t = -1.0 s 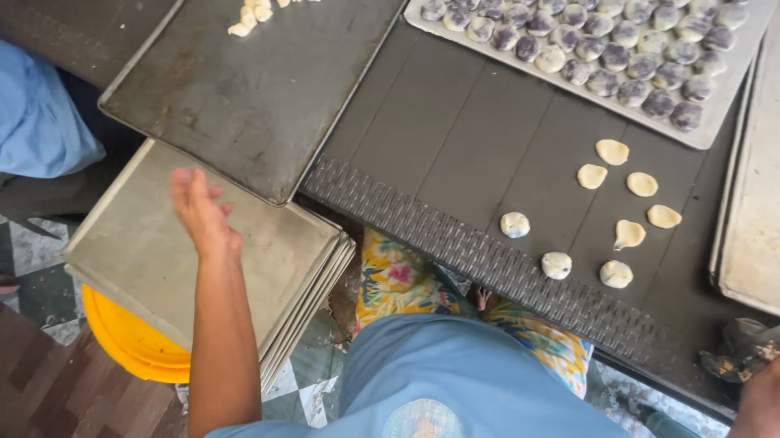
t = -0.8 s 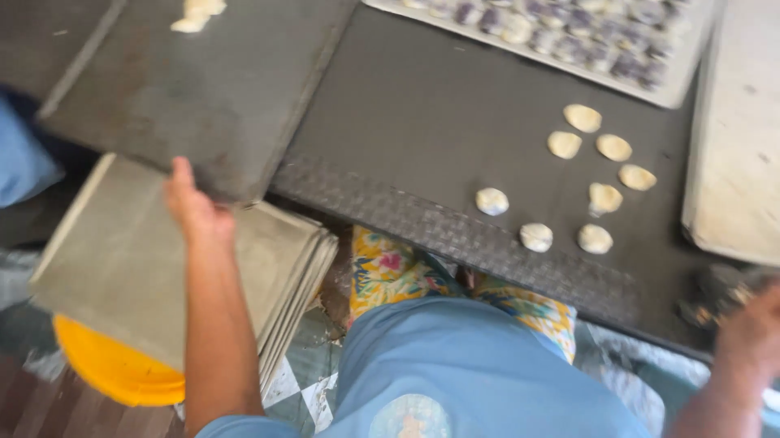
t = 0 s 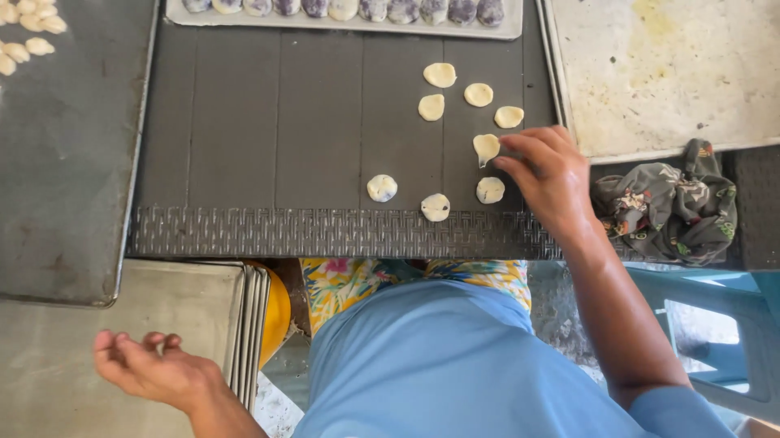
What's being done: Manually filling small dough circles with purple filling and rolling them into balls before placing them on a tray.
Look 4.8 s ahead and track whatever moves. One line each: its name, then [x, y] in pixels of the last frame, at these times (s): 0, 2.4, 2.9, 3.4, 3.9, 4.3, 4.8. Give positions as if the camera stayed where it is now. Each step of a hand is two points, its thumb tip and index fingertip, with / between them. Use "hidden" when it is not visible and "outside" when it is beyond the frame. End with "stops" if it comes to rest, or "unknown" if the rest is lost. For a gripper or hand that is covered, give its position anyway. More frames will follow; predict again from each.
right hand: [498, 156]/[503, 142] [666, 162]/[663, 152] unknown

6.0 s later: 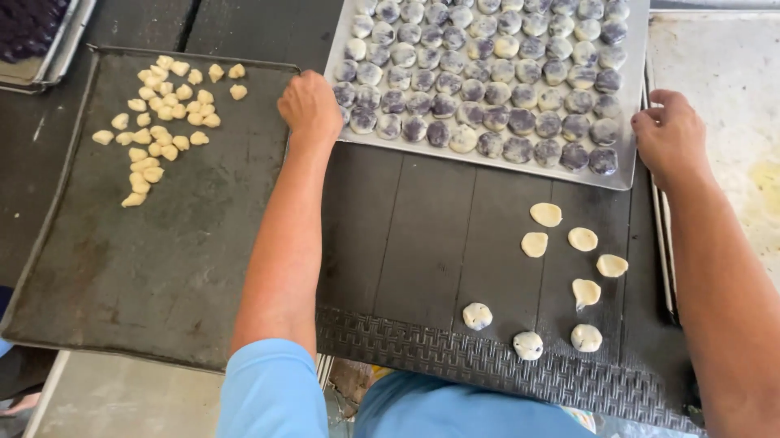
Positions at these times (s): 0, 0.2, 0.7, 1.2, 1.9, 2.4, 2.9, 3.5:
left hand: [309, 95]/[316, 92] [303, 97]/[313, 100] [300, 138]/[314, 140] [290, 158]/[279, 130] [302, 136]/[308, 111] [361, 139]/[358, 105] [368, 105]/[372, 72] [374, 56]/[382, 26]
right hand: [642, 117]/[652, 100] [649, 120]/[655, 100] [654, 121]/[650, 102] [316, 171]/[333, 127] [337, 165]/[360, 117] [364, 144]/[385, 105] [362, 108]/[399, 75] [370, 52]/[399, 21]

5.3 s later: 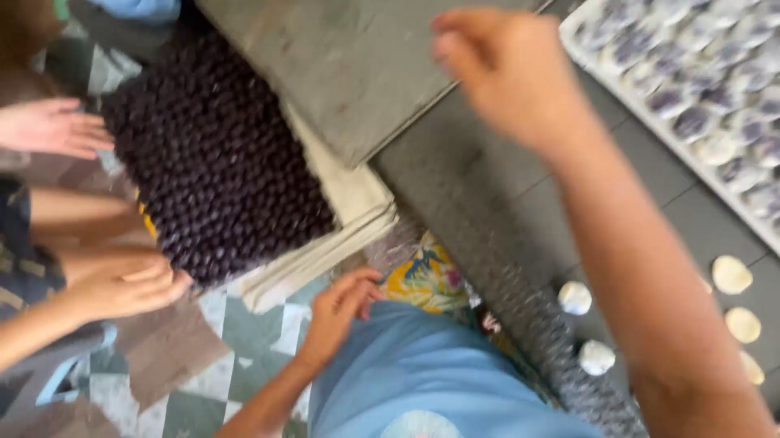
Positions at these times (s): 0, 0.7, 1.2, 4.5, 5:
tray of purple filling balls: [217, 158] [247, 204] [241, 206] [773, 323] [773, 323]
left hand: [364, 283]/[378, 276] [214, 196]/[224, 190] [215, 314]/[223, 307] outside [266, 72]/[237, 70]
right hand: [443, 45]/[439, 33] [312, 232]/[320, 233] [361, 193]/[372, 214] unknown

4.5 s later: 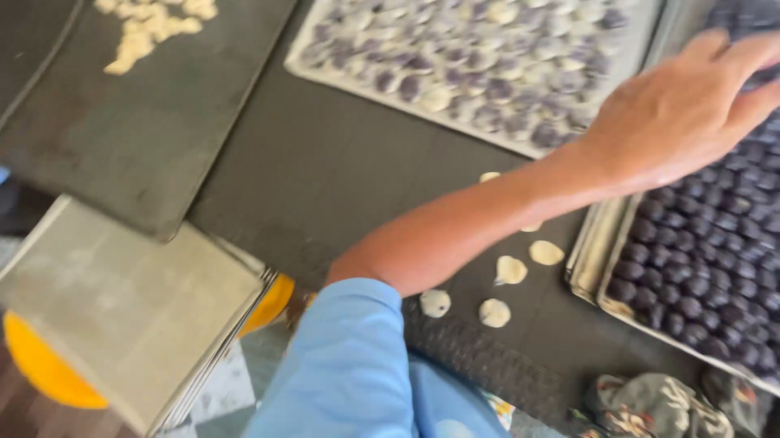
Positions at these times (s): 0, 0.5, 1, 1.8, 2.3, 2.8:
dark baking tray with dough pieces: [134, 85] [134, 85] [90, 129] outside hidden hidden
left hand: [740, 100]/[754, 81] [100, 199]/[70, 207] [67, 189]/[90, 171] outside unknown

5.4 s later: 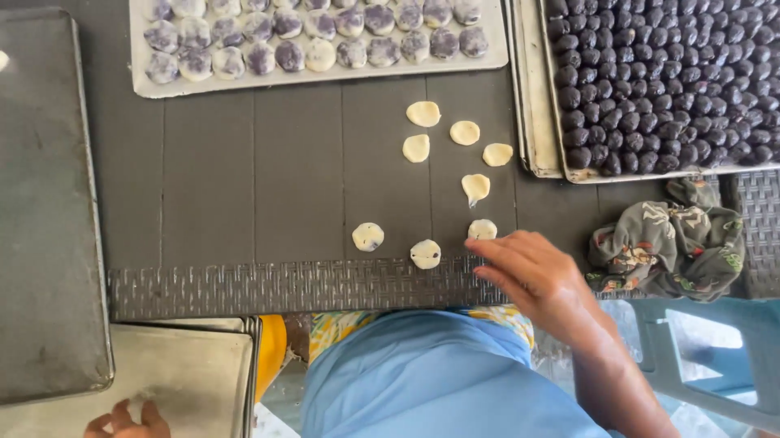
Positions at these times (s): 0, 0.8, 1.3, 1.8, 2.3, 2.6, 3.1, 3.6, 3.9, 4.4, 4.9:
flat dough circle: [416, 148] [416, 148] [416, 148] [416, 148] [416, 148] [416, 148] [416, 148] [416, 148] [416, 148] [410, 148] [401, 165]
purple filling ball: hidden hidden [592, 147] [406, 160] [405, 140] [405, 140] [405, 140] [405, 140] [405, 140] [408, 146] [405, 153]
purple filling ball: hidden [593, 150] [598, 148] [482, 189] [469, 188] stops
purple filling ball: hidden hidden hidden hidden hidden [592, 133] [489, 146] [484, 154] stops
purple filling ball: hidden hidden hidden hidden hidden hidden [576, 108] [560, 116] [451, 97] [414, 113] [414, 113]
left hand: [148, 403]/[126, 411] [579, 165]/[572, 152] [570, 143]/[578, 150] [408, 170]/[409, 159] [509, 112]/[522, 104] [572, 127]/[580, 122] [461, 126]/[461, 123] [385, 79]/[396, 67] [385, 94]/[387, 92] [410, 152]/[409, 147] [406, 165]/[403, 153]
right hand: [479, 273]/[472, 244] [601, 157]/[609, 144] [601, 150]/[605, 137] [488, 193]/[492, 181] [588, 141]/[603, 114] [586, 134]/[594, 127] [489, 145]/[496, 145] [560, 122]/[566, 111] [453, 96]/[452, 85] [414, 127]/[413, 127] [410, 175]/[401, 170]

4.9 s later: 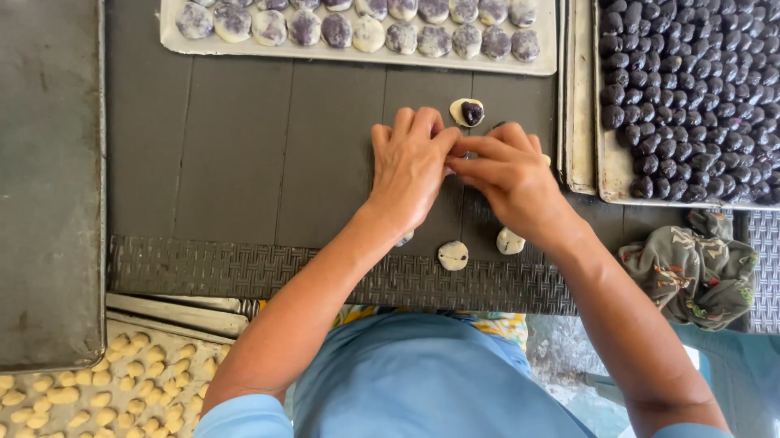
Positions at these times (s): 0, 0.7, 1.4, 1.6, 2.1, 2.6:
flat dough circle: [448, 163] [445, 161] [417, 173] [419, 182] [411, 186] hidden
left hand: [451, 164]/[452, 151] [468, 176]/[455, 171] [415, 173]/[417, 133] [406, 186]/[415, 143] [404, 189]/[407, 184] [329, 174]/[323, 157]
right hand: [460, 175]/[451, 168] [448, 177]/[455, 154] [411, 185]/[421, 162] [410, 177]/[414, 178] [407, 182]/[415, 175] [350, 162]/[342, 92]

